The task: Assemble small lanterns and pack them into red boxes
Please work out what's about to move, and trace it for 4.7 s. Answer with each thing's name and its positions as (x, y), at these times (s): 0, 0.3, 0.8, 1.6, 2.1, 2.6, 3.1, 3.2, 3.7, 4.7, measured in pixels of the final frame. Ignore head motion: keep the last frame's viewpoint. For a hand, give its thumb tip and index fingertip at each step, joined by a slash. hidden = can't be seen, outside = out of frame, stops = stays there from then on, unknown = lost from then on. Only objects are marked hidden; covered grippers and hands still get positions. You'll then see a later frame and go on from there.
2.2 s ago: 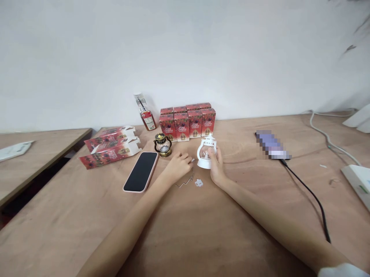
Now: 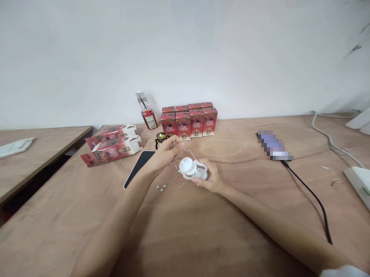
white lantern: (193, 168) (194, 168) (194, 169) (192, 170) (192, 170) (193, 169) (193, 168) (193, 166) (211, 150) (214, 149)
red lantern box: (109, 155) (109, 155) (109, 155) (109, 155) (109, 155) (109, 155) (109, 155) (109, 155) (99, 154) (143, 166)
left hand: (186, 144)/(179, 147) (185, 145)/(180, 149) (187, 145)/(181, 149) (192, 150)/(185, 156) (185, 147)/(180, 158) (181, 145)/(177, 155) (178, 139)/(179, 147) (184, 147)/(185, 154) (145, 151)/(145, 143) (168, 175)/(165, 163)
right hand: (192, 181)/(193, 165) (193, 178)/(195, 163) (194, 177)/(194, 162) (192, 176)/(192, 163) (192, 175)/(191, 163) (193, 171)/(189, 160) (193, 172)/(191, 160) (192, 173)/(192, 158) (205, 154)/(215, 146) (183, 195)/(180, 177)

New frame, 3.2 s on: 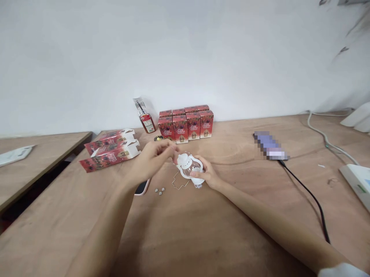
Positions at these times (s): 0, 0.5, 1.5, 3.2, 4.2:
white lantern: (190, 168) (208, 152) stops
red lantern box: (109, 159) (97, 159) (139, 170) (167, 170) (176, 179)
left hand: (180, 150)/(181, 157) (143, 155)/(143, 147) (165, 178)/(161, 167) unknown
right hand: (190, 175)/(190, 161) (203, 156)/(212, 148) (181, 198)/(177, 180) (186, 191)/(204, 171) (184, 191)/(182, 186)

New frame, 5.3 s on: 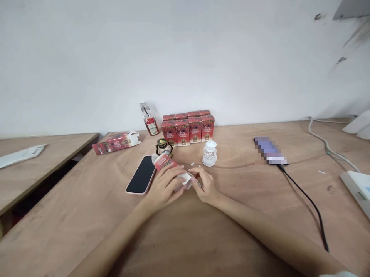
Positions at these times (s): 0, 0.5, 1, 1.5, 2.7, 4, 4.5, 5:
white lantern: (210, 153) (210, 153) (210, 153) (210, 153) (210, 153) (192, 152) (191, 148) (173, 167)
left hand: (182, 185)/(186, 181) (180, 186)/(179, 184) (182, 190)/(183, 186) (182, 188)/(184, 178) (180, 189)/(161, 174) unknown
right hand: (192, 179)/(188, 172) (190, 189)/(184, 182) (183, 191)/(186, 186) (184, 187)/(185, 180) (193, 189)/(186, 188) (186, 155)/(207, 131) (184, 159)/(190, 140) (169, 179)/(163, 164)

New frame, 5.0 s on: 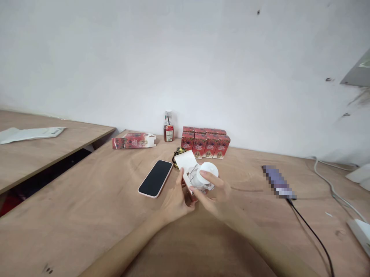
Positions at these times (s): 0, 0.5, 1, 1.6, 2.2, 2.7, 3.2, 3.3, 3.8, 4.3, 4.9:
white lantern: (204, 176) (201, 171) (201, 165) (204, 168) (211, 164) (211, 167) (209, 169) (209, 169) (203, 181) (202, 190) (202, 192)
red lantern box: (190, 183) (190, 186) (194, 183) (202, 180) (211, 177) (209, 190) (210, 195) (210, 195) (208, 198) stops
right hand: (196, 186)/(202, 171) (198, 180)/(198, 163) (202, 167)/(201, 154) (203, 168)/(204, 151) (207, 161)/(212, 146) (213, 156)/(205, 156) (211, 157)/(204, 155) (207, 161)/(202, 156) (200, 183)/(201, 177) (215, 171)/(209, 167) (211, 184)/(202, 169)

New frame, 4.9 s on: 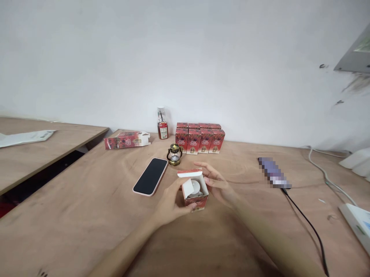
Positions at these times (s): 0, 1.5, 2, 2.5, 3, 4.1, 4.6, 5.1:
red lantern box: (194, 193) (218, 174) (235, 141) (224, 133) (227, 133) stops
black and gold lantern: (175, 154) (175, 154) (175, 154) (175, 154) (175, 154) (176, 154) (197, 174) (204, 169)
left hand: (193, 203)/(192, 177) (198, 217)/(195, 184) (197, 212)/(198, 192) (196, 212)/(199, 192) (197, 202)/(199, 186) (180, 160)/(172, 153) (189, 179)/(190, 164) (171, 191)/(168, 197)
right hand: (202, 179)/(194, 164) (225, 180)/(223, 159) (231, 147)/(236, 140) (221, 142)/(226, 135) (209, 178)/(209, 169) (206, 170)/(211, 158) (199, 176)/(198, 167) (196, 173)/(201, 167)

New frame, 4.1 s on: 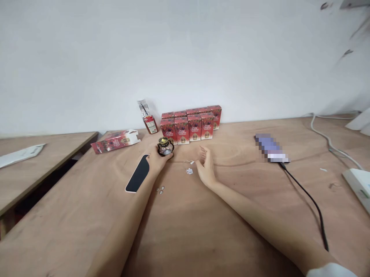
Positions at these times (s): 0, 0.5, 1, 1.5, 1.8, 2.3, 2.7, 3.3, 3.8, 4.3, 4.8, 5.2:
black and gold lantern: (165, 147) (186, 165) (195, 158) (195, 157) (194, 156) (191, 158) (186, 165) stops
silver button battery: (158, 189) hidden hidden hidden hidden hidden (182, 168) stops
left hand: (171, 153)/(162, 147) (178, 172)/(176, 157) (163, 186)/(161, 192) (158, 186)/(159, 189) (155, 184)/(157, 189) (164, 175)/(169, 176) (179, 169)/(177, 166) (176, 173)/(188, 170) (175, 168)/(183, 167) (171, 168)/(179, 168) (153, 194)/(155, 192) (155, 189)/(154, 193)
right hand: (198, 159)/(200, 145) (190, 166)/(188, 157) (187, 163)/(192, 157) (186, 163)/(192, 156) (186, 162)/(192, 156) (186, 165)/(192, 158) (184, 171)/(186, 163) stops

